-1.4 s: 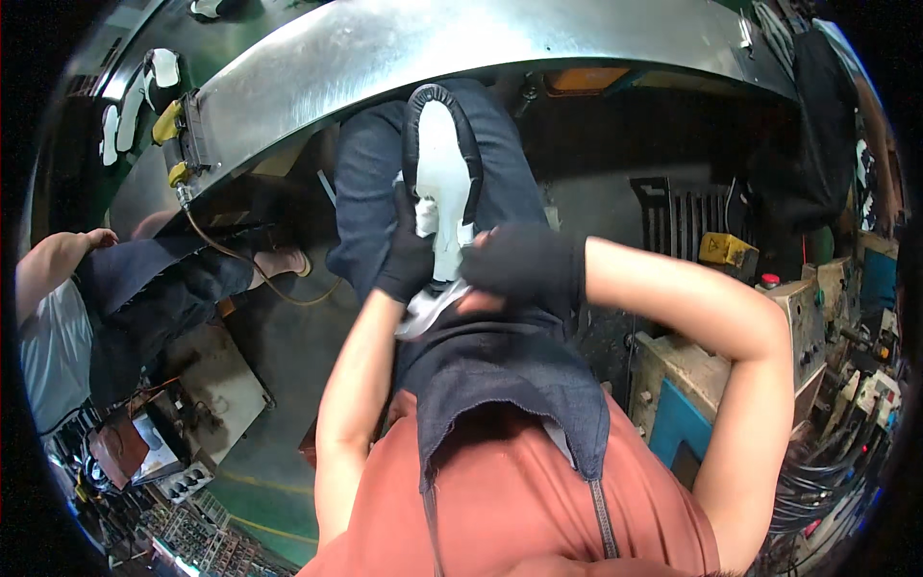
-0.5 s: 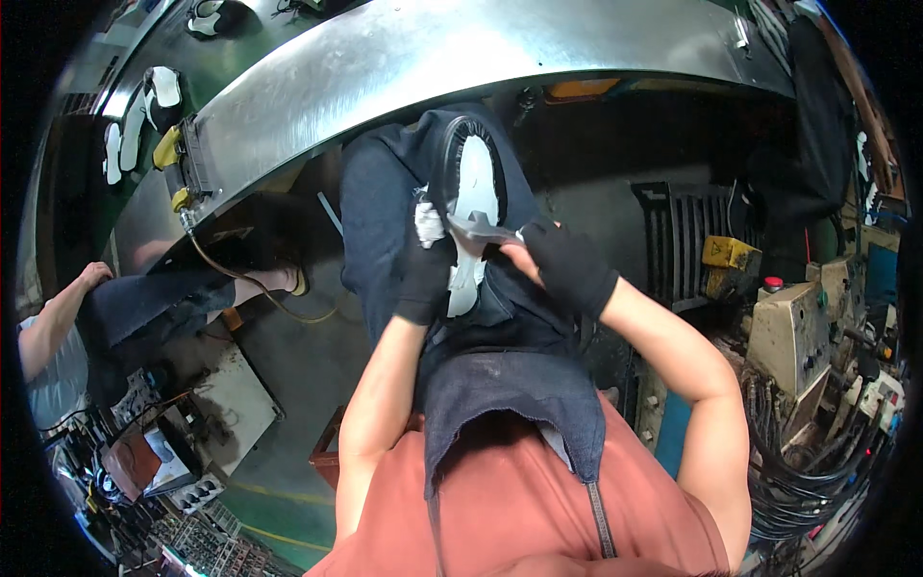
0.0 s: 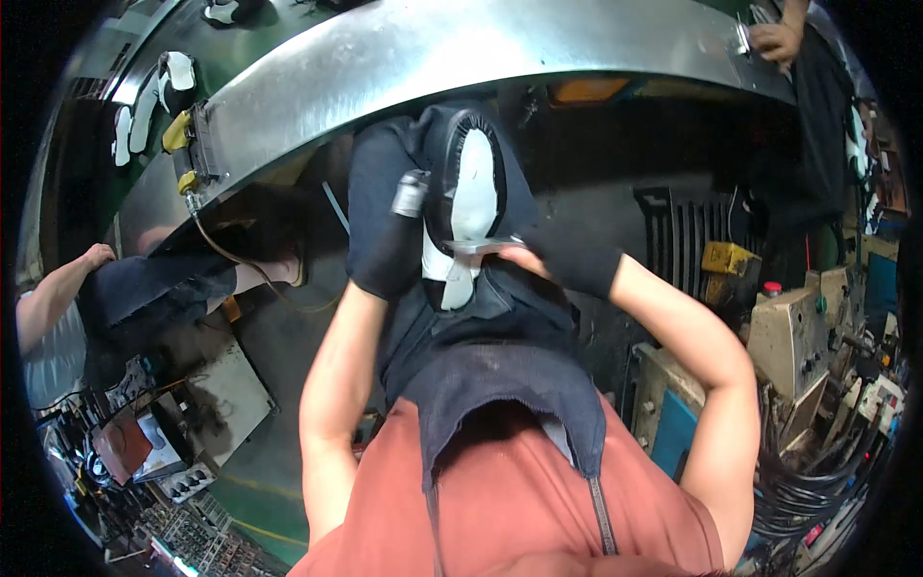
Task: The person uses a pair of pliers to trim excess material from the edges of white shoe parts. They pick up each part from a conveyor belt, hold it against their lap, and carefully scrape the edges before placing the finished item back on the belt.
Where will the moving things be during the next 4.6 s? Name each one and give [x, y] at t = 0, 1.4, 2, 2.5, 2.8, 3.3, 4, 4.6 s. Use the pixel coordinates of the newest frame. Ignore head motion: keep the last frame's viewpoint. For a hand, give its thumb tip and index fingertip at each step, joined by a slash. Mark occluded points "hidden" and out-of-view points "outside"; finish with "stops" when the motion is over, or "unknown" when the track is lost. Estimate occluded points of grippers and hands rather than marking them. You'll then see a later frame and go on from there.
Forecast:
metal lasting pliers: [487, 245] [512, 168] [526, 184] [564, 211] [574, 264] [445, 255] [444, 262] [442, 268]
black and white shoe: hidden outside outside [415, 227] [372, 278] [413, 250] [460, 356] [400, 246]
left hand: [434, 192]/[450, 175] outside outside [448, 302]/[422, 264] [346, 258]/[326, 188] [369, 197]/[400, 177] [415, 358]/[427, 294] [375, 207]/[392, 196]
right hand: [512, 271]/[526, 259] [515, 168]/[512, 178] [524, 187]/[520, 185] [573, 231]/[556, 262] [583, 288]/[574, 310] [469, 276]/[443, 292] [522, 420]/[515, 384] [457, 290]/[447, 323]

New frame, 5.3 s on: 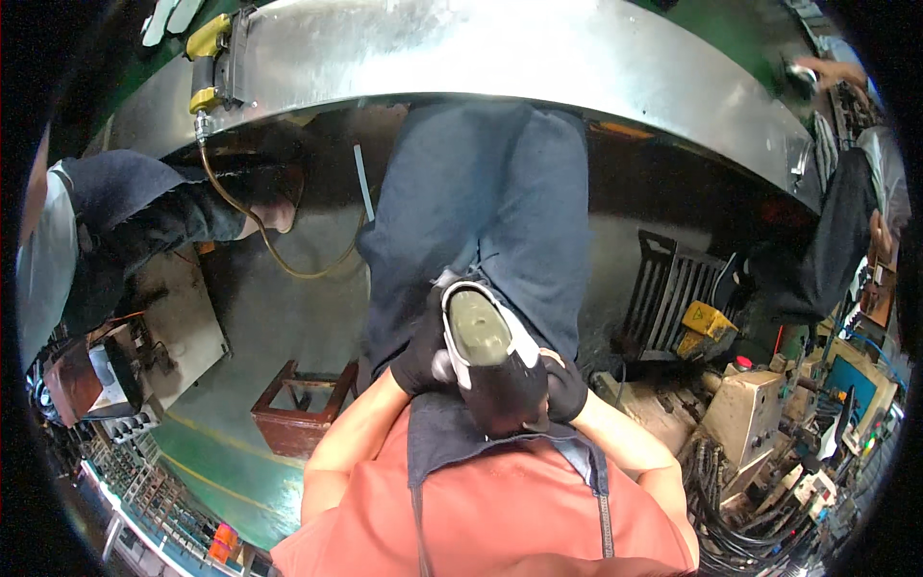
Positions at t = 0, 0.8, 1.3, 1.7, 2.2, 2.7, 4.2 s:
metal lasting pliers: [547, 282] [592, 269] [500, 281] [503, 270] [490, 291] [508, 294] [466, 356]
black and white shoe: [490, 353] [487, 244] [500, 226] [494, 216] [492, 208] [497, 221] [497, 210]
left hand: [471, 338]/[470, 294] [490, 228]/[457, 172] [495, 289]/[451, 234] [505, 261]/[474, 207] [465, 230]/[466, 207] [486, 269]/[465, 223] [479, 302]/[486, 277]
right hand: [521, 397]/[521, 370] [612, 303]/[591, 313] [516, 293]/[542, 290] [530, 280]/[550, 264] [515, 297]/[531, 287] [548, 311]/[562, 307] [506, 337]/[529, 310]

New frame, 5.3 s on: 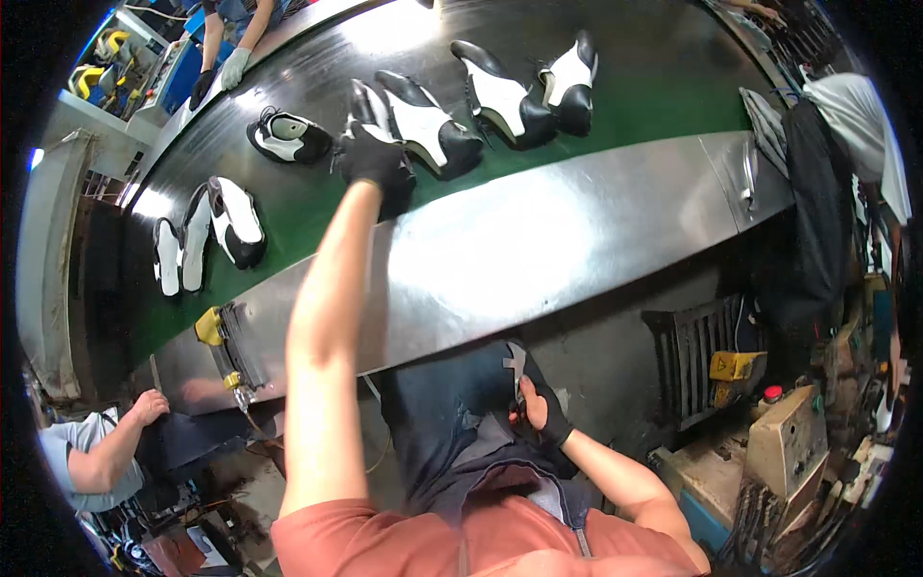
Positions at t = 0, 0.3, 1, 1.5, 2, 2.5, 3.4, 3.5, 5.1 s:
metal lasting pliers: [516, 375] [516, 366] [512, 368] [548, 425] [472, 455] [475, 449] [472, 439] stops
black and white shoe: [376, 141] [417, 120] [417, 120] [417, 120] [417, 120] [417, 120] hidden hidden hidden
black and white shoe: [290, 137] [290, 137] [266, 175] [401, 470] [436, 458] [438, 459] [444, 454] [448, 453] [464, 434]
left hand: [395, 143]/[362, 130] [365, 115]/[318, 108] [269, 206]/[265, 202] [391, 453]/[375, 432] [391, 425]/[437, 407] [406, 434]/[444, 414] [421, 420]/[451, 410] [425, 419]/[454, 408] [449, 468]/[436, 438]
right hand: [522, 381]/[511, 397] [518, 365]/[506, 390] [520, 367]/[512, 402] [558, 440]/[539, 464] [491, 463]/[469, 467] [492, 469]/[474, 465] [482, 461]/[487, 461] [483, 458]/[486, 462] [493, 454]/[506, 454]

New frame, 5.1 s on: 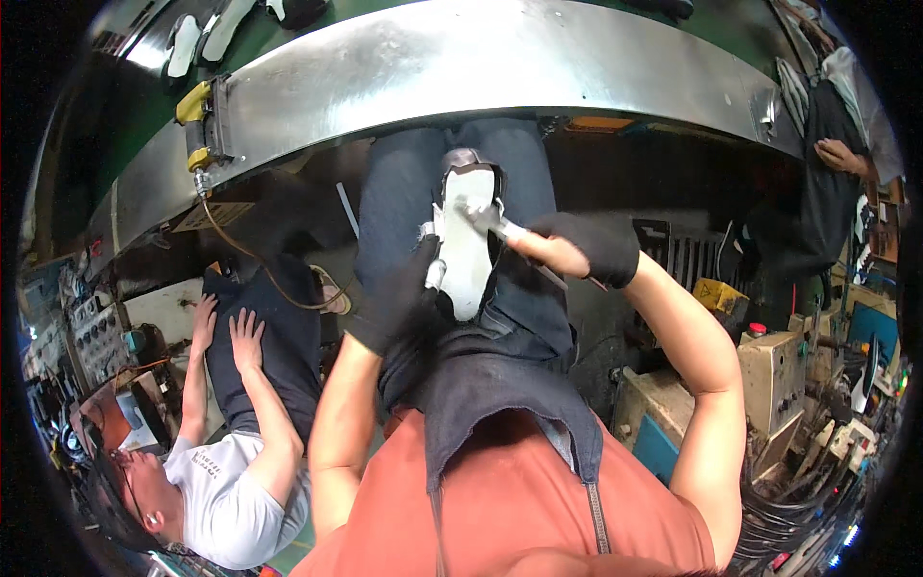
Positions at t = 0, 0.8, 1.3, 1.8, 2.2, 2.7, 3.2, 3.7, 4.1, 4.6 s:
metal lasting pliers: [493, 224] [492, 261] [443, 329] [539, 304] [533, 271] [478, 272] [498, 299] [499, 240] [443, 332] [478, 308]
black and white shoe: [467, 235] [470, 232] [473, 224] [451, 262] [476, 230] [483, 211] [466, 200] [486, 215] [478, 216] [493, 213]
left hand: [441, 277]/[433, 234] [446, 281]/[444, 250] [471, 283]/[448, 246] [409, 327]/[398, 268] [451, 268]/[459, 250] [470, 285]/[444, 243] [460, 239]/[427, 205] [455, 203]/[484, 210] [456, 216]/[466, 198] [498, 239]/[470, 187]
right hand: [511, 243]/[518, 260] [513, 277]/[518, 288] [480, 332]/[493, 314] [569, 322]/[580, 322] [553, 292]/[557, 299] [503, 287]/[527, 274] [517, 319]/[531, 306] [519, 245]/[516, 284] [500, 333]/[517, 302] [515, 314]/[525, 280]

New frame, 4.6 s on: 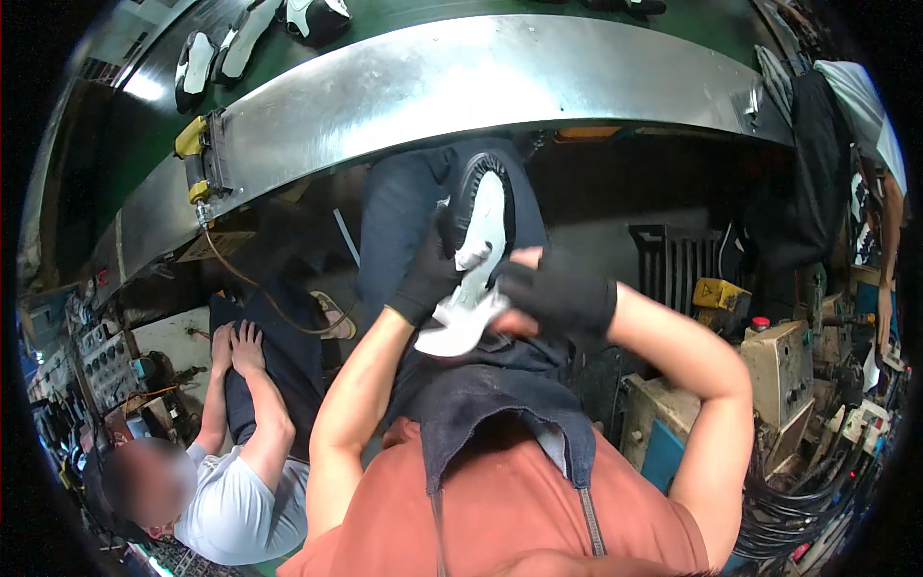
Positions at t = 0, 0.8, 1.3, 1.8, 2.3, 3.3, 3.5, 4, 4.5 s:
metal lasting pliers: [464, 322] [544, 277] [528, 231] [549, 251] [474, 243] [445, 269] [452, 272] [474, 281] [475, 238]
black and white shoe: [480, 231] [445, 43] outside stops
black and white shoe: [317, 19] [317, 19] [316, 5] [397, 260] [445, 243] [429, 254] [452, 316] [439, 257] [453, 258]
left hand: [486, 255]/[456, 207] [440, 21]/[426, 8] [345, 11]/[309, 20] [385, 235]/[369, 199] [432, 182]/[459, 177] [435, 238]/[444, 221] [414, 256]/[436, 245] [411, 235]/[430, 220] [441, 290]/[421, 251]
right hand: [499, 324]/[509, 292] [553, 284]/[521, 321] [536, 224]/[522, 269] [562, 263]/[536, 299] [500, 260]/[468, 269] [450, 297]/[441, 290] [483, 370]/[468, 350] [471, 333]/[472, 316] [487, 244]/[484, 270]

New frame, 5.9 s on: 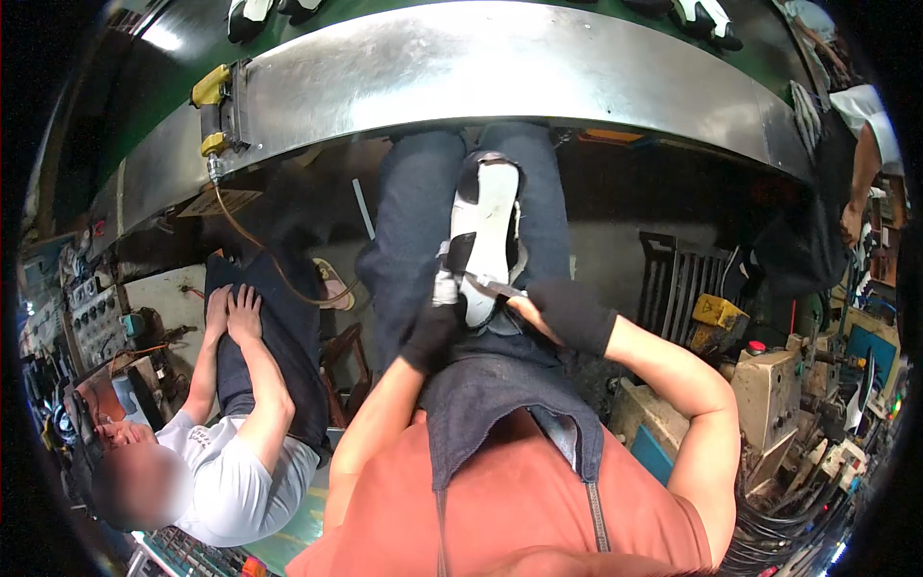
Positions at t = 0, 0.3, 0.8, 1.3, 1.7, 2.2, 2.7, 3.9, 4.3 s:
metal lasting pliers: [487, 287] [454, 356] [478, 351] [558, 277] [487, 291] [503, 265] [479, 335] [479, 306] [562, 253]
black and white shoe: [486, 238] [489, 236] [489, 243] [473, 246] [504, 230] [495, 216] [484, 216] [502, 216] [506, 228]
left hand: [479, 298]/[456, 250] [507, 303]/[461, 240] [494, 315]/[465, 253] [470, 240]/[436, 196] [492, 300]/[460, 258] [488, 268]/[458, 220] [465, 257]/[452, 212] [498, 273]/[476, 205] [512, 277]/[468, 203]
right hand: [516, 305]/[533, 308] [492, 371]/[502, 342] [509, 347]/[518, 332] [573, 304]/[568, 323] [514, 304]/[539, 303] [532, 270]/[554, 258] [512, 327]/[517, 300] [519, 310]/[535, 284] [579, 271]/[583, 272]

